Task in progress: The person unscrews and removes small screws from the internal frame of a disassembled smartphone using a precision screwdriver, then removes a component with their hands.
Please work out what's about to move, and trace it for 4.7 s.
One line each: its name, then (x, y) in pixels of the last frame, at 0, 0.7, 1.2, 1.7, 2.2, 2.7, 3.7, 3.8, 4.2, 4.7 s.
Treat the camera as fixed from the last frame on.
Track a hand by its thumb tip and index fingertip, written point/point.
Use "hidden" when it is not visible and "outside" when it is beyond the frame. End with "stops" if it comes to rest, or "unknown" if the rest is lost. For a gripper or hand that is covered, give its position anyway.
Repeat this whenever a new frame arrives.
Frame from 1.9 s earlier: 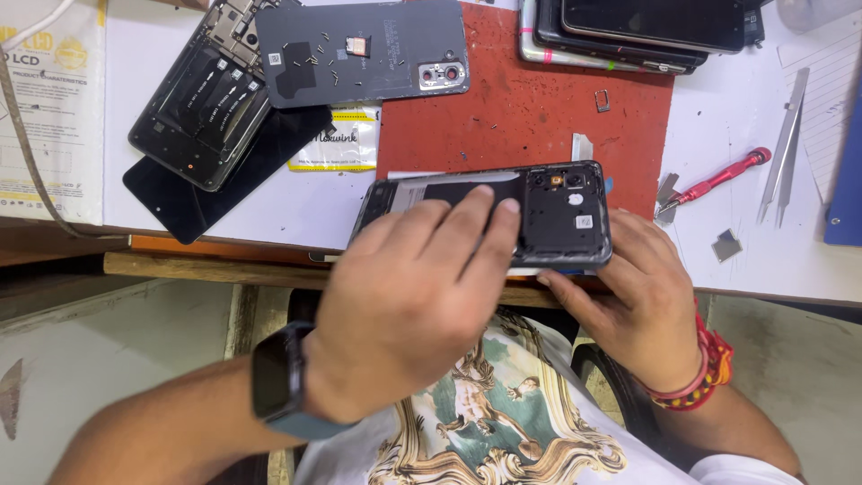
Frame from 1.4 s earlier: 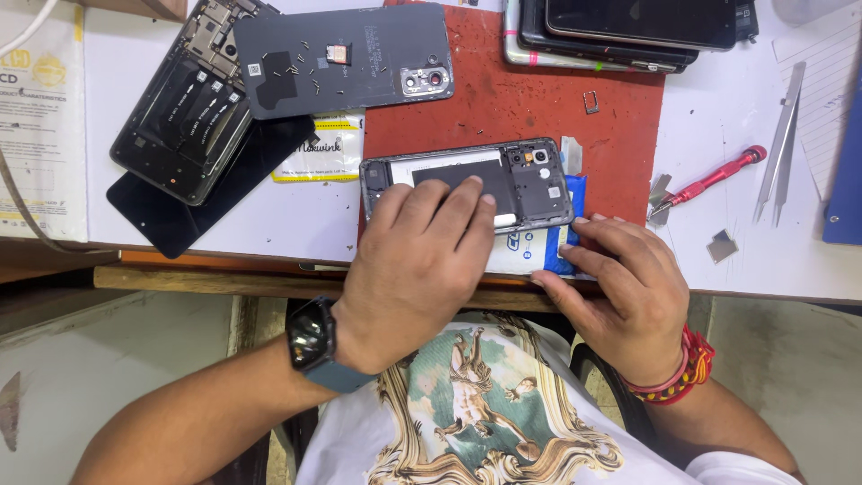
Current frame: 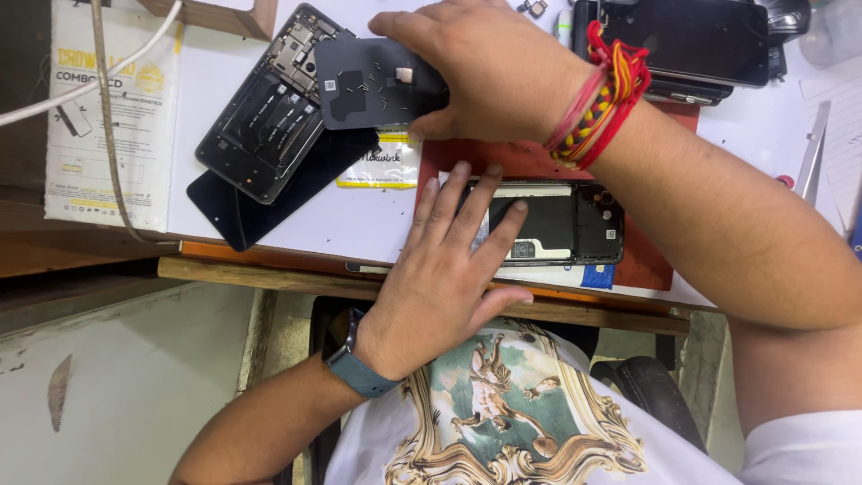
grey phone back cover: (411, 84) (473, 113) (486, 120) stops
red precision screwdriver: (785, 182) (785, 182) (785, 182) (747, 240) (806, 142) (621, 121) (658, 219) (659, 225) (671, 232) (689, 187)
left hand: (532, 301)/(522, 206) (519, 311)/(520, 228) (498, 308)/(500, 238) (482, 240)/(395, 133) (483, 244)/(401, 138) (482, 248)/(408, 139) (523, 256)/(530, 236) (524, 256)/(527, 236) (537, 247)/(516, 184) (581, 306)/(585, 231)
right hand: (415, 133)/(372, 19) (484, 159)/(443, 50) (715, 151)/(729, 107) (741, 213)/(758, 226) (759, 158)/(789, 130) (601, 134)/(656, 68) (639, 224)/(718, 161) (643, 229)/(725, 169) (646, 232)/(731, 182) (659, 190)/(716, 137)

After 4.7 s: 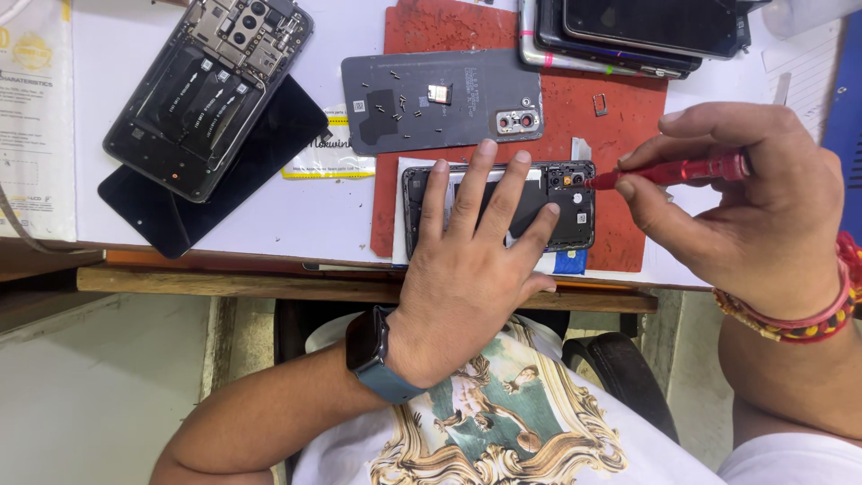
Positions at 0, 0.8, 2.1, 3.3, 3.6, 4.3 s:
red precision screwdriver: (663, 174) (634, 157) (622, 155) (525, 104) (591, 141) (608, 196)
left hand: (550, 293)/(552, 216) (553, 287)/(553, 211) (550, 286)/(552, 209) (484, 219)/(463, 173) (464, 200)/(455, 153) (481, 209)/(483, 187)
right hand: (626, 173)/(685, 117) (605, 174)/(640, 134) (601, 185)/(613, 140) (512, 114)/(550, 72) (561, 146)/(637, 91) (576, 205)/(641, 168)

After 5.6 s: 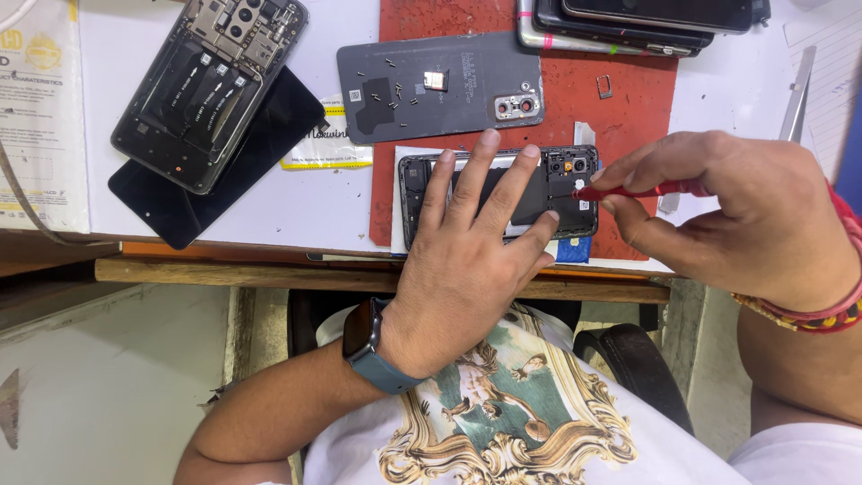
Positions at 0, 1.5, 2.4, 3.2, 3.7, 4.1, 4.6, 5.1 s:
red precision screwdriver: (644, 189) (623, 138) (504, 116) (493, 157) (577, 160) (664, 182) (670, 194) (662, 185)
left hand: (548, 263)/(546, 225) (408, 180)/(390, 151) (409, 176)/(395, 151) (413, 181)/(410, 169) (437, 201)/(419, 157) (498, 263)/(494, 237) stops
right hand: (615, 210)/(641, 173) (583, 163)/(611, 128) (478, 133)/(518, 90) (469, 174)/(503, 139) (554, 169)/(597, 143) (641, 181)/(685, 160) (635, 196)/(676, 178) (648, 201)/(684, 174)

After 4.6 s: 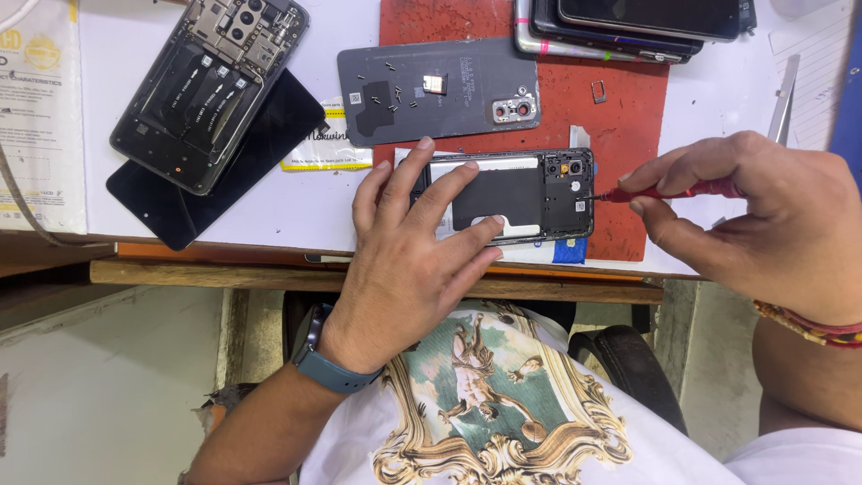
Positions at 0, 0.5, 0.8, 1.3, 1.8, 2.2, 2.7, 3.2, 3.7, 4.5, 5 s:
red precision screwdriver: (667, 191) (657, 184) (664, 185) (654, 179) (598, 112) (498, 86) (523, 144) (519, 157) (516, 169) (637, 149) (674, 140)
left hand: (494, 257)/(497, 235) (494, 256)/(498, 231) (494, 259)/(497, 233) (492, 262)/(479, 226) (409, 183)/(397, 162) (406, 180)/(395, 162) (433, 195)/(412, 153) (425, 189)/(423, 172) stops
right hand: (633, 193)/(673, 176) (643, 199)/(679, 173) (643, 198)/(679, 172) (627, 208)/(657, 157) (561, 116)/(597, 83) (485, 94)/(508, 58) (506, 154)/(537, 115) (500, 168)/(530, 130) (492, 178)/(522, 146) (611, 152)/(649, 122) (645, 142)/(684, 112)

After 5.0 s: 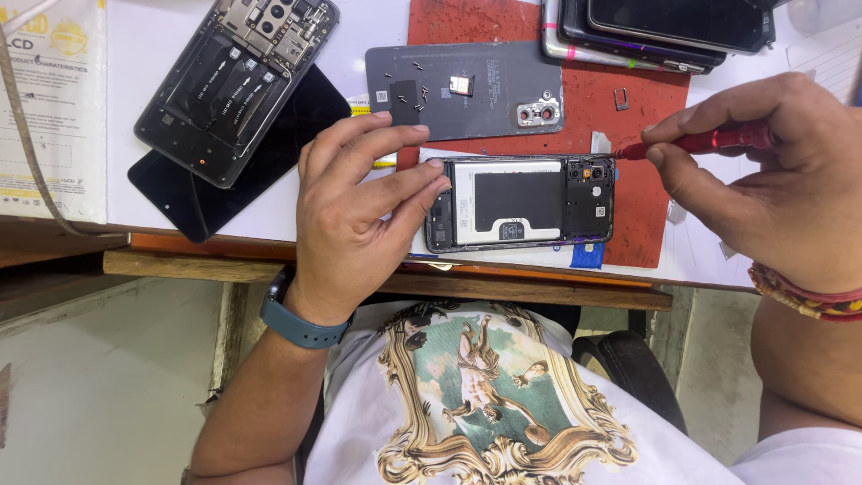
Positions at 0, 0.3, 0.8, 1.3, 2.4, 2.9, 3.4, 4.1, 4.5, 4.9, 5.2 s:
red precision screwdriver: (690, 144) (681, 151) (663, 134) (673, 138) (637, 156) (565, 186) (532, 193) (613, 198) (666, 221) (658, 251) (658, 253)
left hand: (441, 186)/(438, 171) (442, 186)/(439, 171) (449, 199)/(448, 185) (450, 201)/(451, 184) (447, 202)/(447, 188) (452, 205)/(452, 185) (447, 209)/(451, 190) (459, 225)/(454, 178) stops
right hand: (660, 145)/(702, 117) (646, 156)/(671, 134) (639, 152)/(672, 109) (633, 144)/(663, 115) (635, 181)/(609, 132) (584, 186)/(600, 160) (539, 194)/(560, 171) (637, 194)/(654, 175) (675, 215)/(694, 203) (659, 248)/(671, 234) (636, 255)/(649, 237)

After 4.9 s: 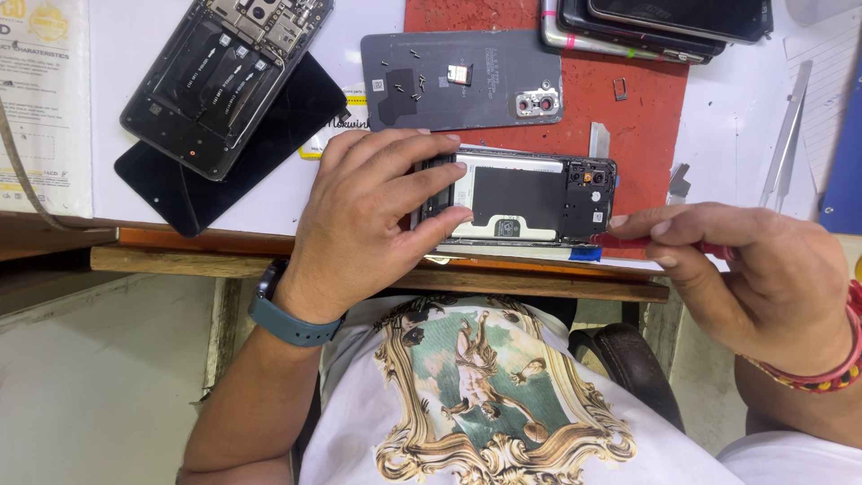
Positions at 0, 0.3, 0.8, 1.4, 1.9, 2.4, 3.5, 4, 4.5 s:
red precision screwdriver: (667, 244) (665, 246) (651, 247) (641, 246) (643, 248) (653, 226) (557, 136) (548, 151) (644, 193)
left hand: (462, 219)/(458, 175) (462, 219)/(458, 175) (463, 219)/(456, 175) (463, 219)/(457, 178) (462, 219)/(455, 178) (462, 220)/(455, 182) (443, 183)/(441, 155) (438, 181)/(438, 165) (463, 212)/(451, 145)
right hand: (667, 241)/(680, 227) (643, 248)/(657, 229) (622, 260)/(636, 246) (635, 264)/(650, 236) (619, 269)/(632, 243) (631, 244)/(630, 209) (530, 142)/(581, 93) (523, 160)/(569, 118) (619, 202)/(663, 170)

